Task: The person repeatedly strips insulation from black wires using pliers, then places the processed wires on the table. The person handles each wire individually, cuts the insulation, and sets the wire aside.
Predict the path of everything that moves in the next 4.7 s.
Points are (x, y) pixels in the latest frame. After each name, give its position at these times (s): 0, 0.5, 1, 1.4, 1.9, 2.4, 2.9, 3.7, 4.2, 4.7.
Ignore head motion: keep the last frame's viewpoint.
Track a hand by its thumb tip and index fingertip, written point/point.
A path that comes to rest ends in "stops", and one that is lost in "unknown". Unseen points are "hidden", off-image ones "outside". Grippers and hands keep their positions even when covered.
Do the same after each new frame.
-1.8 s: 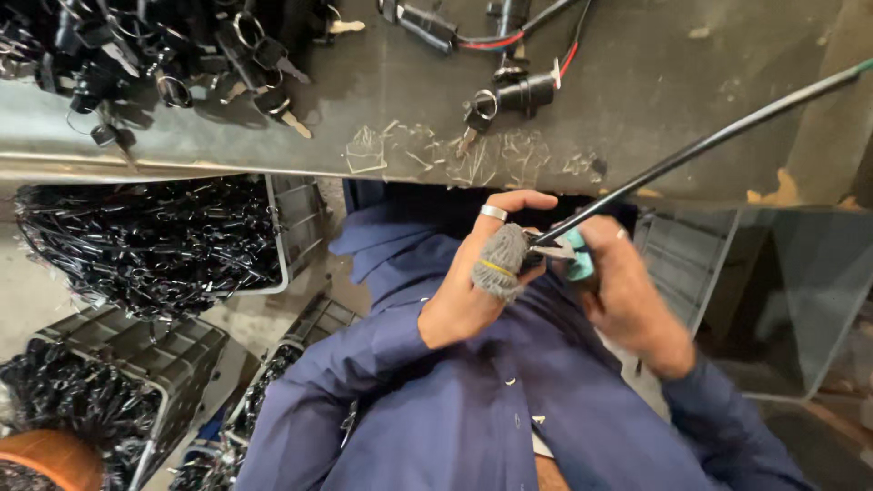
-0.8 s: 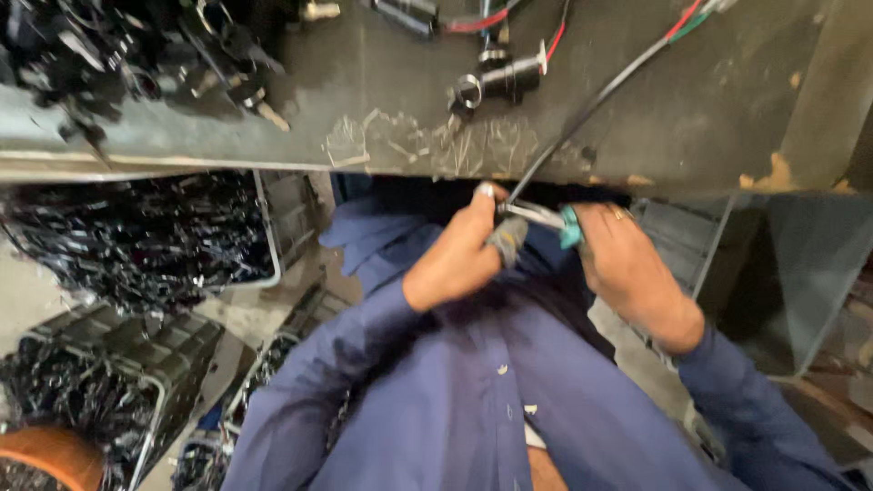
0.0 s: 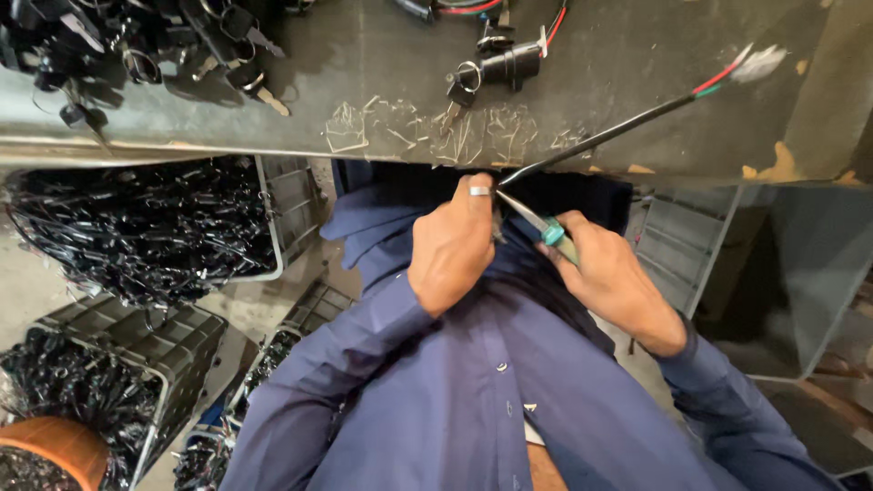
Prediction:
teal-handled needle-nose pliers: (551, 233) (548, 245) (647, 176) (647, 89) outside stops
black ignition switch with sleeved wire: (580, 147) (594, 148) outside outside stops
black ignition switch with sleeved wire: (436, 8) (436, 8) (436, 8) outside (684, 213) (739, 225) (775, 193) (684, 158) (664, 168) (648, 219)
left hand: (481, 221)/(484, 183) (516, 252)/(523, 214) (200, 25)/outside (400, 18)/outside (534, 280)/(551, 266) (621, 298)/(663, 236) (649, 260)/(651, 192) (601, 214)/(646, 167) (575, 241)/(573, 232) (555, 237)/(564, 181)
right hand: (545, 250)/(556, 229) (536, 246)/(531, 221) (632, 189)/(651, 140) (667, 141)/(695, 84) outside outside outside (859, 107)/(759, 122) (731, 152)/(674, 151) (579, 222)/(595, 204)

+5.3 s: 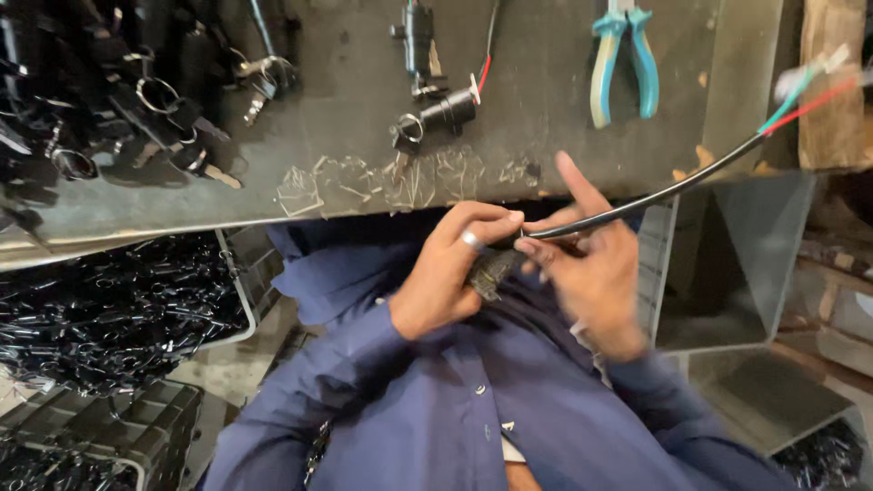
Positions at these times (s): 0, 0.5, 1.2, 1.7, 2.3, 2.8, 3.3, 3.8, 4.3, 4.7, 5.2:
teal-handled needle-nose pliers: (621, 27) (621, 27) (621, 27) (658, 154) (536, 248) (516, 233) (515, 245) (510, 254) (515, 267) (519, 262) (572, 251)
black ignition switch with sleeved wire: (600, 220) (546, 162) (599, 193) (505, 109) (580, 237) (499, 152) (504, 170) (518, 173) (534, 208) (544, 203) (238, 205)
left hand: (508, 265)/(524, 216) (484, 224)/(471, 179) (531, 251)/(504, 202) (442, 193)/(442, 175) (498, 276)/(509, 222) (473, 243)/(462, 211) (466, 254)/(454, 229) (444, 257)/(444, 219) (489, 289)/(502, 259) (499, 290)/(511, 242) (286, 219)/(258, 183)
right hand: (515, 231)/(559, 161) (491, 262)/(489, 212) (535, 272)/(520, 238) (597, 206)/(622, 169) (539, 238)/(531, 217) (544, 244)/(527, 215) (533, 257)/(519, 233) (511, 271)/(513, 246) (495, 267)/(486, 244) (501, 262)/(492, 244) (554, 251)/(551, 220)

